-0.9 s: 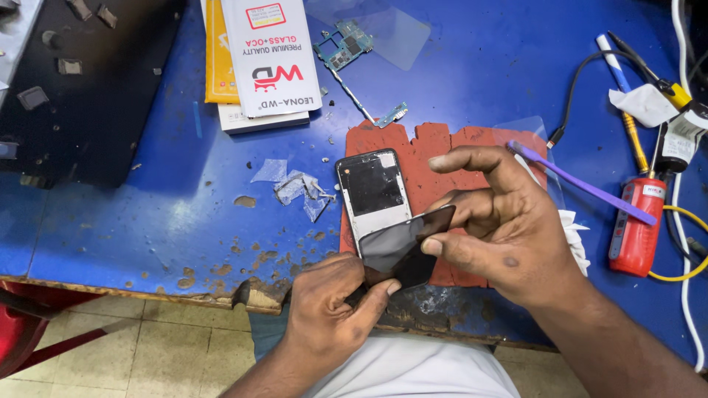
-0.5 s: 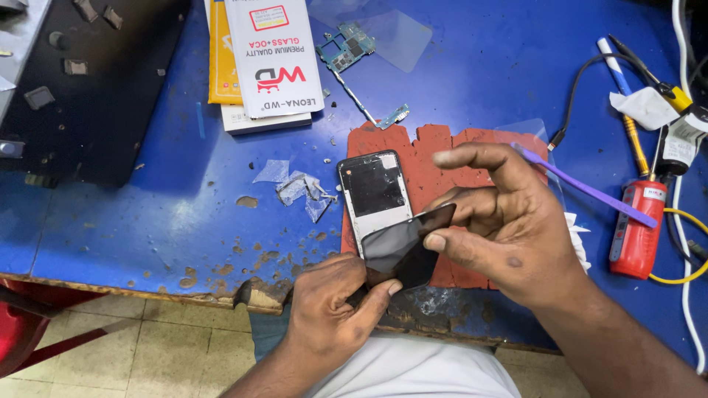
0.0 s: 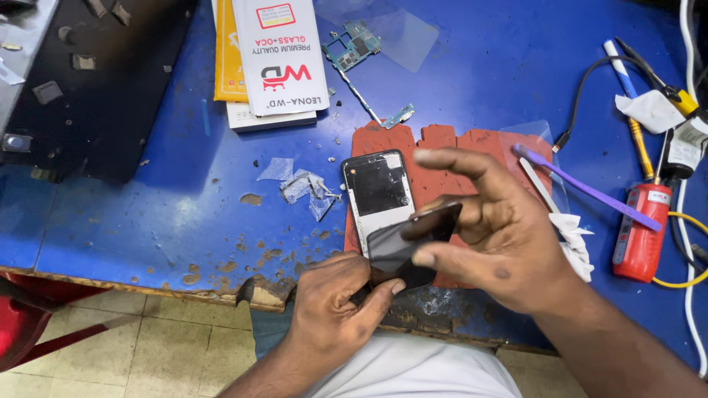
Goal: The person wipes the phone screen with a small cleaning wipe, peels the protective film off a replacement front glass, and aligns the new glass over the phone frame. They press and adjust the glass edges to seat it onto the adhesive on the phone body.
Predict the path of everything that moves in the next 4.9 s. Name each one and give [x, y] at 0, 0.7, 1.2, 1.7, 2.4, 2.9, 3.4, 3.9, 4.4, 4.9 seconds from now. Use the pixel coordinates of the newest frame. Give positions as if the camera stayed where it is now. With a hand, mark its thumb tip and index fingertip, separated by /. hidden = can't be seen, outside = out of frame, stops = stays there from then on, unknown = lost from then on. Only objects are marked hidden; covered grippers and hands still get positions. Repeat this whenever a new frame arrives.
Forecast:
black phone screen glass panel: [409, 248] [411, 248] [414, 242] [415, 241] [420, 237] [422, 238] [421, 237] [409, 225] [401, 221] [407, 232]
left hand: [395, 286]/[376, 291] [396, 286]/[374, 294] [397, 286]/[375, 292] [398, 282]/[378, 289] [399, 284]/[386, 283] [400, 284]/[385, 284] [400, 284]/[379, 287] [399, 272]/[373, 278] [393, 256]/[369, 266] [392, 263]/[370, 275]
right hand: [427, 257]/[430, 164] [420, 259]/[426, 163] [404, 268]/[411, 160] [388, 272]/[393, 162] [386, 258]/[391, 165] [389, 257]/[393, 157] [390, 254]/[398, 148] [398, 226]/[403, 142] [391, 219]/[395, 141] [388, 229]/[395, 152]

